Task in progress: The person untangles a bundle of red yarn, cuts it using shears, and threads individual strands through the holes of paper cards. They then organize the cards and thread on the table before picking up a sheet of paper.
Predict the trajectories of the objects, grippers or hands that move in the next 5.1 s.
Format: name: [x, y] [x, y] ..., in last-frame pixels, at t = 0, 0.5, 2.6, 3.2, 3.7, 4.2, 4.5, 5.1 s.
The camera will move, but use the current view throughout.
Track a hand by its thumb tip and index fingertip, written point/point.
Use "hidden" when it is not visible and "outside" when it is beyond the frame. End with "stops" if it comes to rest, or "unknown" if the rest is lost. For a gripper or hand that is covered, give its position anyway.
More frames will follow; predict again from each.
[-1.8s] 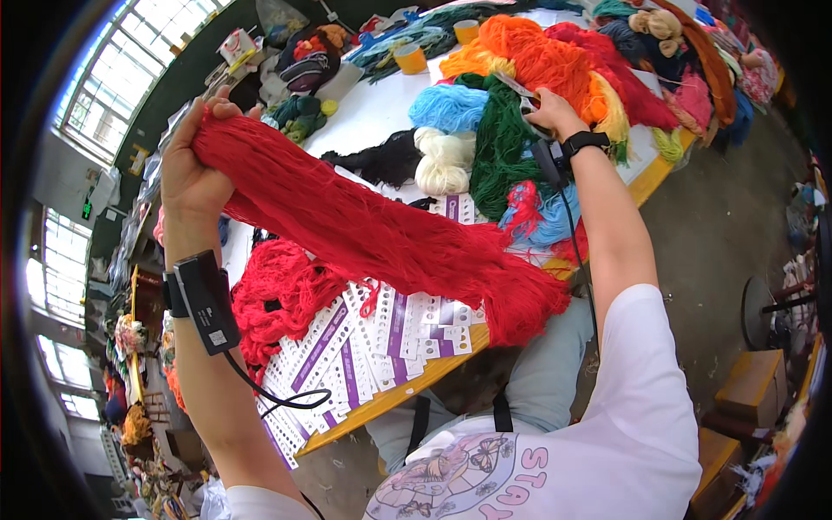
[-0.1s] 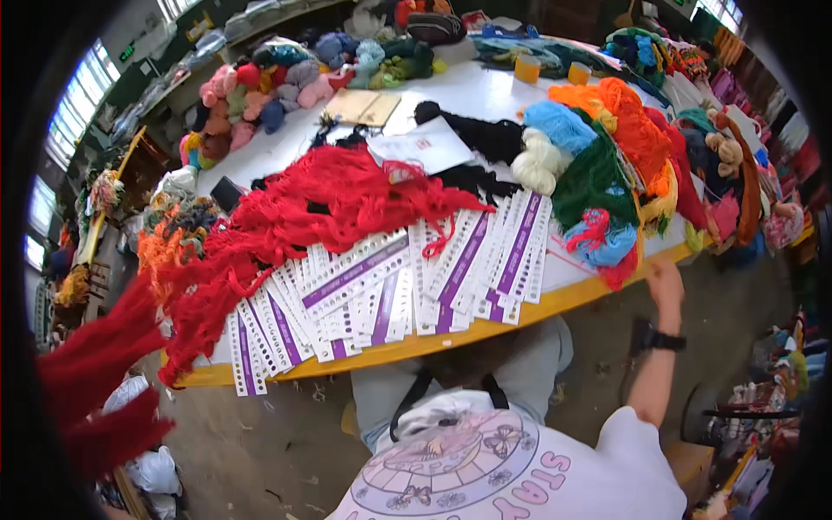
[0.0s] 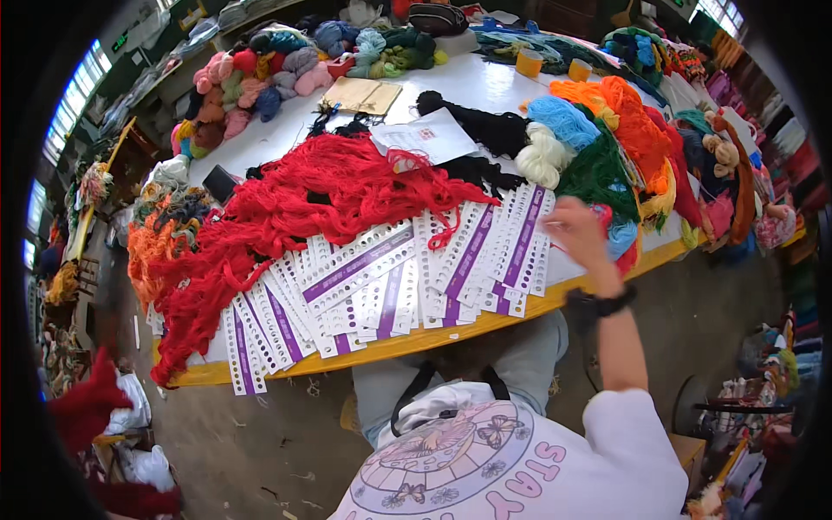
long red yarn hank: hidden [172, 454] [155, 507] [204, 518] [243, 431] [275, 406] [255, 438] [229, 269]
short loose red yarn strand: [445, 229] [446, 233] hidden [149, 431] hidden hidden hidden hidden
white and purple punched card: [358, 265] [358, 265] [358, 265] [358, 265] [361, 267] [361, 286] [419, 282] [473, 244]
right hand: [551, 234]/[549, 227] [453, 240]/[453, 237] unknown

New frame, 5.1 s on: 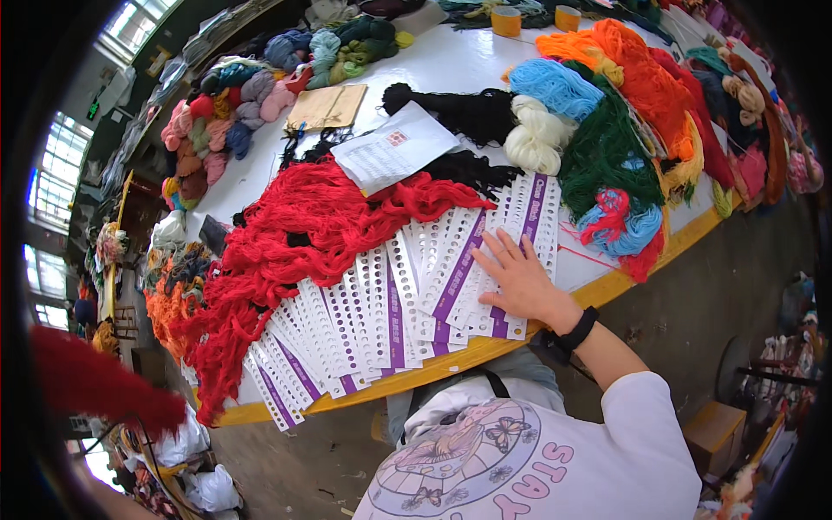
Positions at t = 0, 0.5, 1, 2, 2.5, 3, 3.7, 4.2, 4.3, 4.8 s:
long red yarn hank: [228, 337] [205, 191] [250, 199] [387, 236] [389, 240] stops
right hand: [485, 296]/[480, 252] [518, 280]/[532, 241] [527, 265]/[545, 235] [497, 240]/[488, 243] [497, 240]/[489, 243] [498, 246]/[491, 248] [494, 255]/[491, 251] [507, 247]/[494, 251] [500, 250]/[491, 256] [492, 255]/[488, 256]

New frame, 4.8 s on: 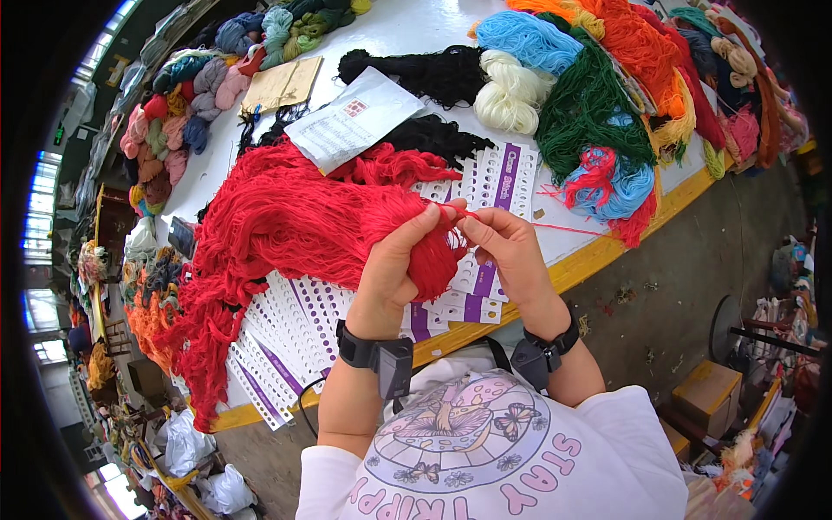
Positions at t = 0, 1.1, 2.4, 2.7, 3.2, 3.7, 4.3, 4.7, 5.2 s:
thin bunch of red yarn strands: hidden hidden [463, 230] [463, 217] [465, 217] [464, 221] [455, 211] [465, 219] [466, 217]
right hand: [463, 228]/[458, 229] [469, 213]/[456, 216] [448, 236]/[446, 239] [469, 221]/[459, 225] [473, 217]/[459, 224] [453, 231]/[450, 230] [474, 207]/[456, 209] [447, 231]/[441, 221] [452, 223]/[443, 217]

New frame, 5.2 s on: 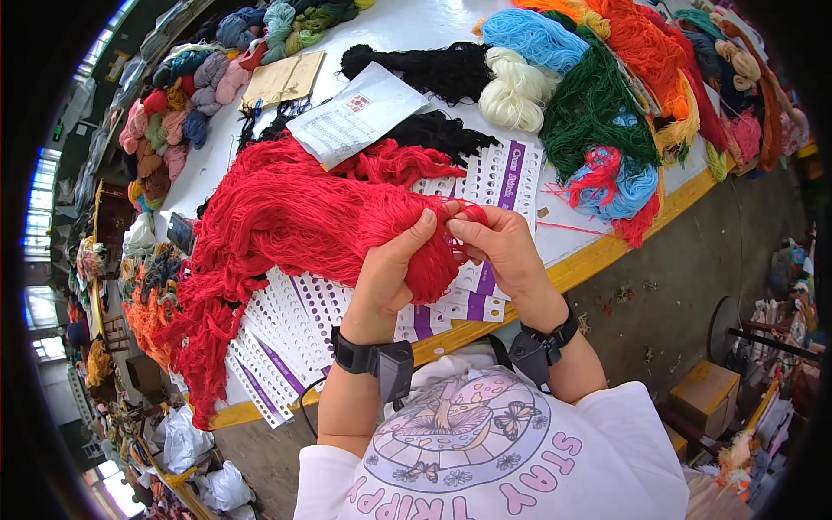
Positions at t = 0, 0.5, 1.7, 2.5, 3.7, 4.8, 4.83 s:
long red yarn hank: [345, 224] [342, 224] [340, 224] [344, 225] [238, 239] [349, 192] [350, 191]
thin bunch of red yarn strands: [471, 216] [468, 219] [464, 215] [465, 215] [627, 222] [555, 212] [555, 212]
left hand: [428, 210]/[452, 207] [425, 209]/[449, 209] [421, 208]/[435, 208] [431, 212]/[446, 209] [127, 237]/[126, 228] [462, 169]/[460, 161] [463, 168]/[461, 160]
right hand: [456, 221]/[447, 215] [453, 233]/[445, 230] [454, 225]/[442, 223] [450, 230]/[442, 220] [749, 240]/[749, 253] [489, 159]/[482, 163] [491, 158]/[482, 161]

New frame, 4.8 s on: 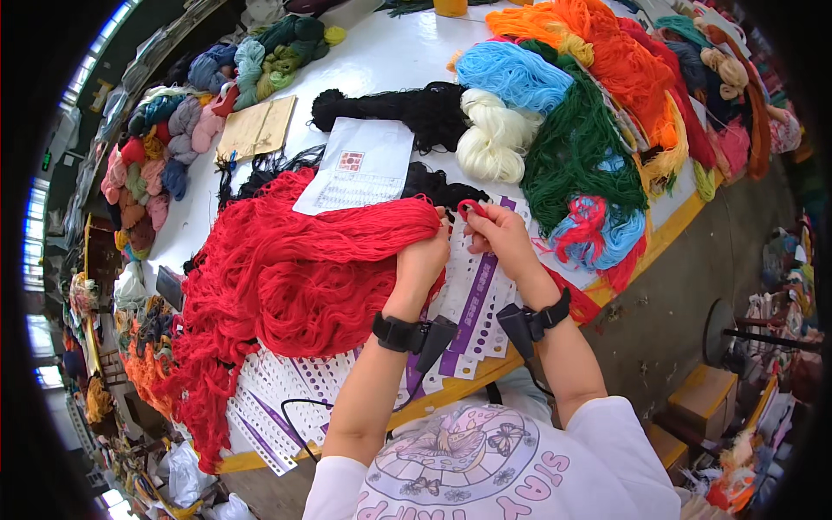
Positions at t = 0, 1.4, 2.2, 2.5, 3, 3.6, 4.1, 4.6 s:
thin bunch of red yarn strands: [539, 266] [546, 277] [544, 268] [544, 268] [543, 267] [534, 273] [469, 240] [503, 262]
left hand: [444, 223]/[442, 213] [456, 230]/[445, 239] [456, 233]/[458, 244] [451, 233]/[454, 242] [454, 233]/[456, 243] [427, 235]/[426, 241] [416, 227]/[431, 232] [453, 245]/[453, 241]
right hand: [472, 214]/[463, 217] [481, 223]/[479, 231] [473, 231]/[473, 234] [469, 235]/[472, 236] [473, 228]/[471, 233] [478, 224]/[468, 225] [460, 250]/[469, 235] [461, 239]/[453, 233]

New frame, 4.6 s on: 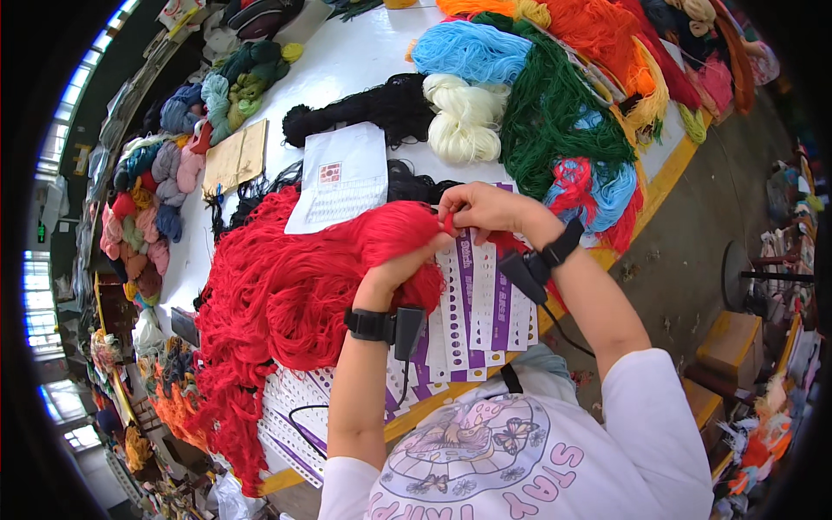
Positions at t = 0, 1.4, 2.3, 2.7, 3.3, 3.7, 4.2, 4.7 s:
long red yarn hank: [325, 266] [322, 253] [308, 318] [304, 328] [325, 306] [319, 307] stops
white and purple punched card: [471, 292] [467, 294] [423, 346] [423, 346] hidden hidden hidden hidden
thin bunch of red yarn strands: [501, 240] [440, 227] [408, 230] stops
left hand: [445, 233]/[446, 229] [425, 229]/[418, 216] [366, 303]/[408, 275] [379, 317]/[393, 286] [391, 279]/[419, 258] [392, 277]/[410, 260] [379, 273]/[410, 261] [377, 273]/[405, 267]
right hand: [454, 225]/[445, 221] [446, 228]/[448, 217] [403, 304]/[395, 292] [412, 307]/[407, 295] [427, 284]/[421, 277] [429, 285]/[422, 279] [424, 279]/[416, 274] [433, 274]/[420, 270]

